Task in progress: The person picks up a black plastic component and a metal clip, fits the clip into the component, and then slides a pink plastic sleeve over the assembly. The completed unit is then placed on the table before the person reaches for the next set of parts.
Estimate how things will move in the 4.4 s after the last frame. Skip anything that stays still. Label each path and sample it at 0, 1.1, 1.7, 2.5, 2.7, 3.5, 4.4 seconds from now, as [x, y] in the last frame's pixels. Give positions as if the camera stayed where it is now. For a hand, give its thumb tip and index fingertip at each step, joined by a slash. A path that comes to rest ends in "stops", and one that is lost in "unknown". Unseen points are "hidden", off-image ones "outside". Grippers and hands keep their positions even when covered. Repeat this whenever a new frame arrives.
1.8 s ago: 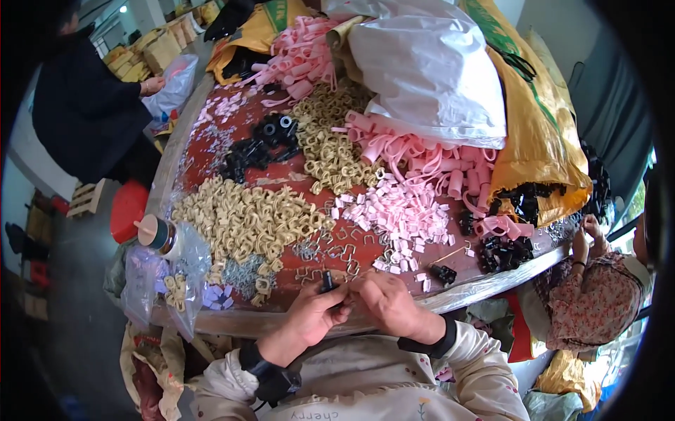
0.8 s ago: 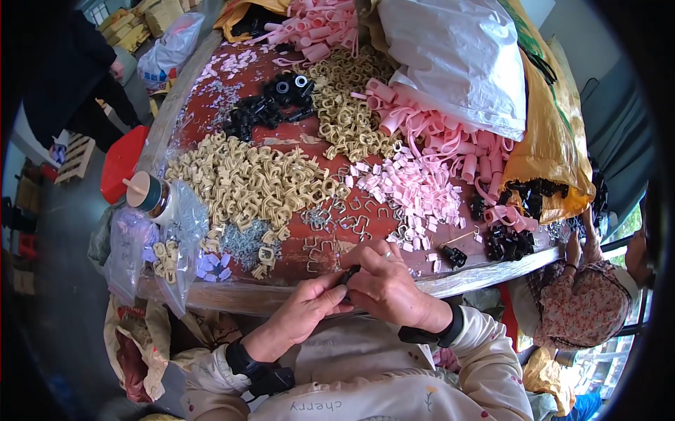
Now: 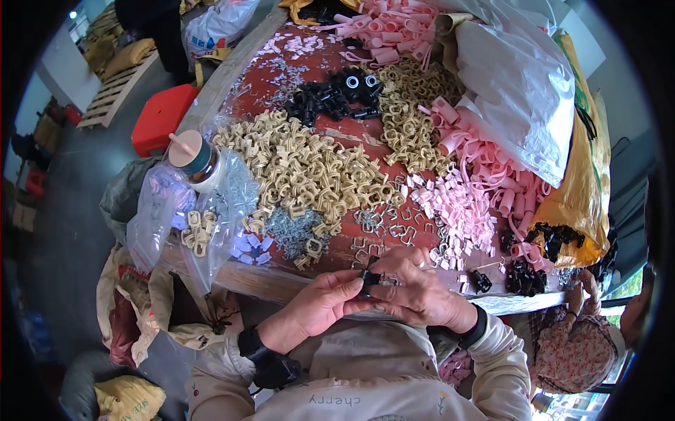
black plastic component: [368, 281] [349, 259] [342, 246] [362, 245] [362, 246] [386, 255] [391, 270]
metal clip: hidden hidden hidden hidden hidden [400, 258] [403, 281]
left hand: [356, 280]/[374, 276] [339, 264]/[347, 260] [333, 253]/[342, 249] [350, 255]/[356, 247] [352, 255]/[358, 248] [371, 261]/[380, 254] [379, 276]/[391, 268]
right hand: [386, 306]/[378, 293] [380, 250]/[375, 238] [377, 244]/[373, 231] [378, 257]/[378, 251] [378, 258]/[381, 253] [415, 253]/[407, 258] [407, 287]/[410, 277]

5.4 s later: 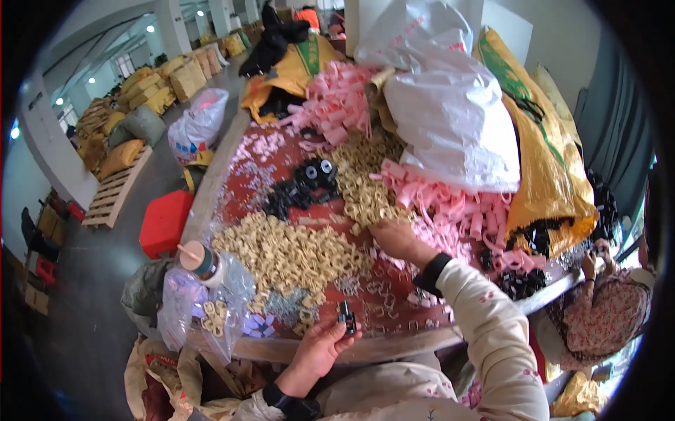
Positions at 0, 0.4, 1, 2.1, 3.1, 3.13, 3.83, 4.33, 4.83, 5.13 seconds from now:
black plastic component: [346, 319] [345, 319] [345, 321] [349, 325] [352, 317] [353, 318] [373, 327] [373, 324] [337, 325] [332, 320]
beige plastic latch: hidden hidden hidden hidden [365, 312] [366, 313] [383, 329] [376, 329] [339, 329] [334, 325]
left hand: [341, 325]/[350, 319] [339, 324]/[347, 319] [343, 326]/[352, 323] [345, 327]/[353, 328] [348, 325]/[354, 319] [349, 325]/[355, 319] [364, 335]/[372, 327] [368, 331]/[374, 324] [333, 330]/[340, 323] [330, 329]/[336, 321]
right hand: [381, 239]/[376, 233] [382, 236]/[376, 227] [383, 227]/[382, 219] [394, 236]/[392, 226] [369, 305]/[358, 303] [370, 307]/[359, 306] [387, 320]/[387, 322] [381, 323]/[383, 314] [391, 265]/[387, 258] [383, 254]/[379, 247]

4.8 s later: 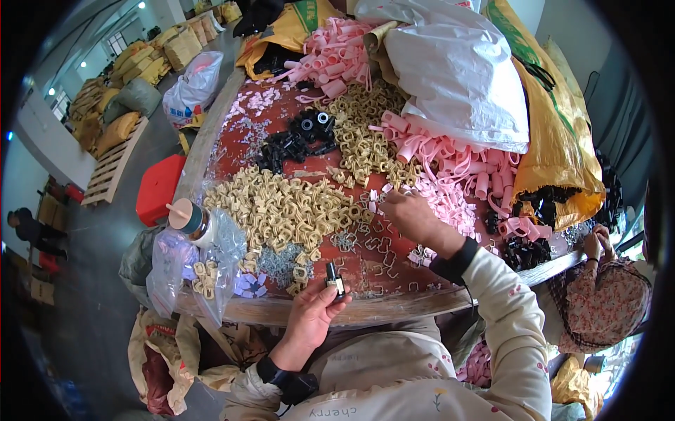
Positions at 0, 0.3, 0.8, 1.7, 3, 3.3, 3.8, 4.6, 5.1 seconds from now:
black plastic component: [334, 282] [329, 277] [345, 271] [379, 277] [374, 280] [372, 288] [372, 297] hidden hidden
pink plastic sleeve: hidden hidden hidden hidden [412, 270] [401, 282] [396, 299] [424, 302] hidden
beige plastic latch: [336, 286] [331, 282] [348, 276] [376, 285] [367, 282] [372, 289] hidden hidden hidden
left hand: [330, 288]/[338, 280] [326, 286]/[333, 277] [342, 280]/[348, 271] [375, 285]/[382, 280] [365, 283]/[368, 272] [368, 288]/[371, 278] [379, 301]/[377, 281] [405, 304]/[396, 264] [348, 175]/[338, 162]
right hand: [393, 220]/[389, 211] [385, 208]/[381, 200] [378, 240]/[377, 229] [440, 202]/[440, 196] [411, 282]/[398, 251] [404, 300]/[388, 270] [391, 313]/[386, 283] [419, 320]/[416, 280] [509, 336]/[517, 326]

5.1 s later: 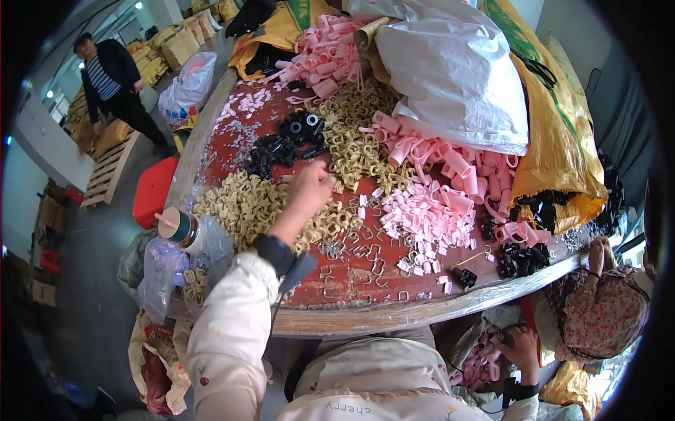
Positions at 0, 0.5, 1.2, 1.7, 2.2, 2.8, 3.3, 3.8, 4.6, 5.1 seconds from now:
black plastic component: [464, 277] [463, 268] [299, 279] [287, 293] [315, 290] [357, 301] [362, 301] [352, 296] [347, 294] [346, 288]
left hand: [333, 181]/[323, 167] [339, 162]/[328, 146] [298, 275]/[308, 273] [284, 290]/[298, 282] [317, 293]/[329, 284] [349, 304]/[363, 294] [359, 308]/[373, 303] [344, 302]/[358, 297] [338, 300]/[347, 294] [338, 297]/[347, 291]
right hand: [503, 342]/[511, 332] [462, 282]/[466, 265] [363, 284]/[356, 270] [358, 248]/[357, 243] [361, 245]/[361, 241] [369, 314]/[367, 306] [371, 311]/[378, 305] [424, 232]/[423, 226] [411, 239]/[412, 234] [410, 236]/[408, 242]

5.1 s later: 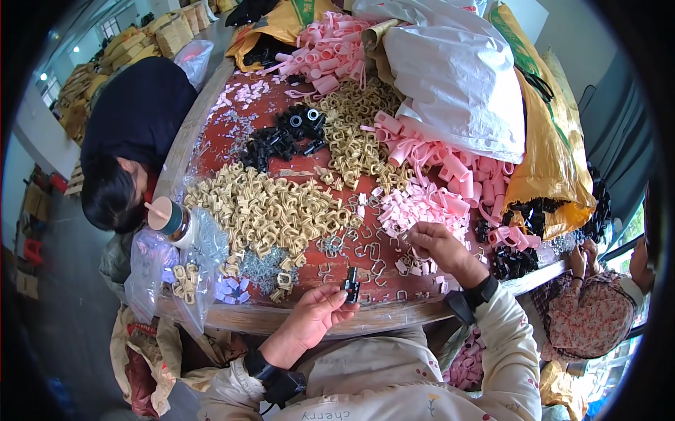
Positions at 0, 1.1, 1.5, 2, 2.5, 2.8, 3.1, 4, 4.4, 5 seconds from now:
black plastic component: [351, 286] [360, 285] [368, 291] [370, 296] [372, 296] [368, 296] [368, 299] [304, 290] [312, 287] [346, 283]
metal clip: hidden [374, 291] [372, 299] [373, 304] hidden hidden hidden [306, 297] [313, 293] [347, 290]
beige plastic latch: hidden hidden hidden hidden hidden hidden hidden hidden [328, 276] [363, 278]
left hand: [340, 295]/[349, 289] [346, 291]/[359, 289] [355, 300]/[365, 289] [359, 304]/[369, 294] [363, 306]/[372, 295] [360, 307]/[369, 297] [358, 309]/[367, 298] [292, 303]/[297, 291] [300, 297]/[307, 287] [334, 291]/[348, 281]
right hand: [412, 236]/[409, 242] [380, 295]/[382, 289] [380, 296]/[382, 299] [380, 307]/[383, 302] [382, 310]/[384, 306] [379, 310]/[380, 306] [376, 314]/[377, 310] [316, 266]/[304, 255] [341, 272]/[339, 272] [365, 287]/[363, 285]

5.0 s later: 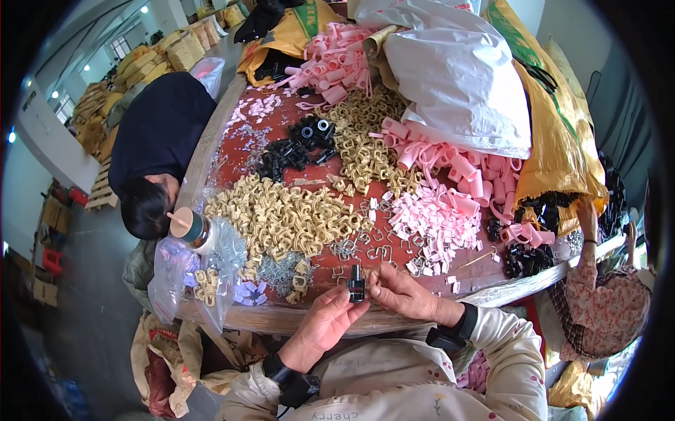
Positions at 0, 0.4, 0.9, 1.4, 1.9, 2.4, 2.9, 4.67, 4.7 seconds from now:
black plastic component: [356, 284] [362, 285] [358, 286] [366, 292] [370, 296] [351, 290] [343, 285] [375, 293] [375, 292]
beige plastic latch: [372, 279] [378, 281] [373, 292] [370, 300] [372, 304] [351, 294] [344, 290] [370, 297] [370, 297]
left hand: [345, 292]/[358, 283] [351, 293]/[363, 282] [345, 295]/[358, 287] [356, 303]/[362, 292] [362, 305]/[369, 297] [344, 294]/[356, 293] [335, 288]/[346, 286] [366, 295]/[378, 294] [365, 295]/[378, 294]
right hand: [374, 287]/[373, 286] [376, 290]/[381, 284] [375, 302]/[377, 293] [377, 291]/[381, 295] [379, 292]/[380, 298] [395, 255]/[395, 246] [404, 224]/[408, 219] [421, 271]/[415, 254] [435, 249]/[431, 231]

